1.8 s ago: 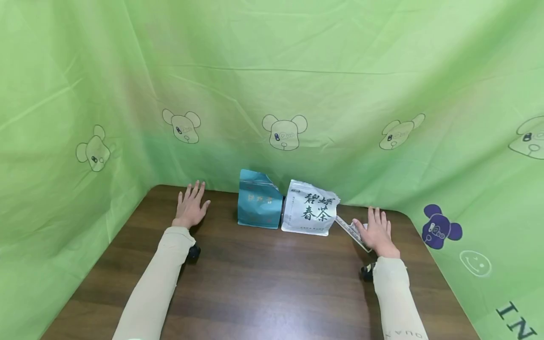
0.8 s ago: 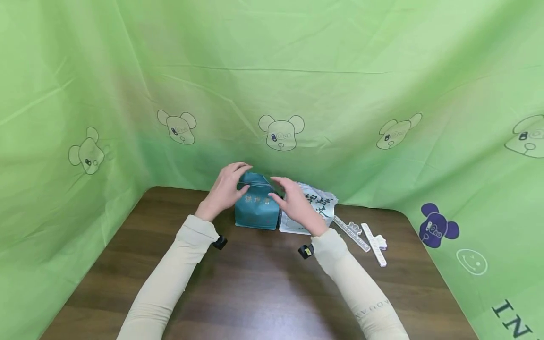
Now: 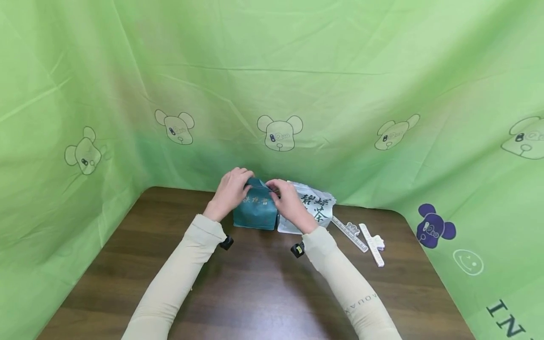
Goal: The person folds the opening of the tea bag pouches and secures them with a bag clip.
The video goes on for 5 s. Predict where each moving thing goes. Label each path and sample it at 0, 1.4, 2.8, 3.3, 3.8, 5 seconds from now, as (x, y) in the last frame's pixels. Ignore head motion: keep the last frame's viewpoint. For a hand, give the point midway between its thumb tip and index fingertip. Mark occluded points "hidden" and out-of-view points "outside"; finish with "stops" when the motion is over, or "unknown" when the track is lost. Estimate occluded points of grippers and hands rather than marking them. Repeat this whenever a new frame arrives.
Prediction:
teal tea pouch: (255, 205) (257, 227) stops
left hand: (268, 182) (271, 200) (288, 212) (289, 211) (289, 211) (280, 204)
right hand: (282, 189) (284, 207) (290, 215) stops

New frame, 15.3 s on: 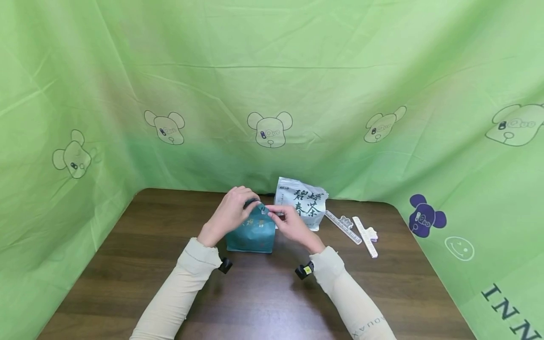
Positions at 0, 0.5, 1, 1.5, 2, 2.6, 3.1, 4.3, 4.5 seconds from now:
right hand: (279, 211) (283, 214) (284, 214) (284, 214) (286, 215) (307, 220) (331, 227) (360, 218) (359, 221)

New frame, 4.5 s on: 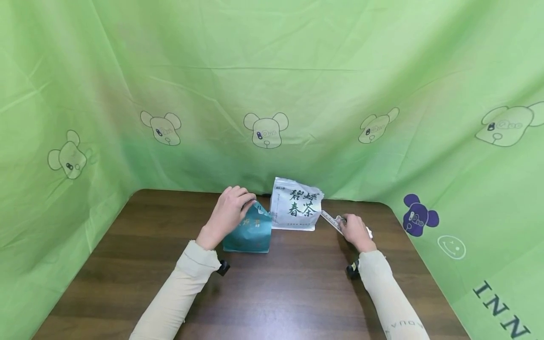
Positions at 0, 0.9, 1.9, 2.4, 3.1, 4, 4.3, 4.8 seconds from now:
clear plastic bag clip: (338, 226) (340, 235) (314, 230) (297, 223) (286, 217) (279, 218) (274, 219) (270, 216)
right hand: (354, 220) (353, 232) (326, 227) (312, 218) (302, 214) (298, 215) (293, 214) (287, 211)

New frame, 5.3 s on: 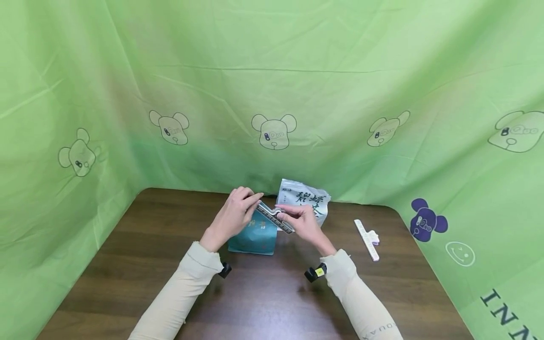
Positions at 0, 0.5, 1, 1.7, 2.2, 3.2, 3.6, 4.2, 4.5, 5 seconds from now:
teal tea pouch: (253, 228) (252, 227) (253, 227) (253, 227) (253, 226) (252, 227) (248, 218) (247, 204) (248, 204) (253, 207)
clear plastic bag clip: (275, 216) (273, 215) (271, 214) (267, 209) (265, 208) (261, 205) (255, 193) (251, 182) (252, 183) (256, 185)
left hand: (276, 199) (274, 197) (265, 196) (264, 197) (264, 197) (266, 202) (261, 190) (260, 179) (260, 180) (268, 177)
right hand: (291, 211) (289, 208) (289, 208) (284, 203) (284, 202) (268, 205) (264, 193) (262, 182) (262, 183) (273, 178)

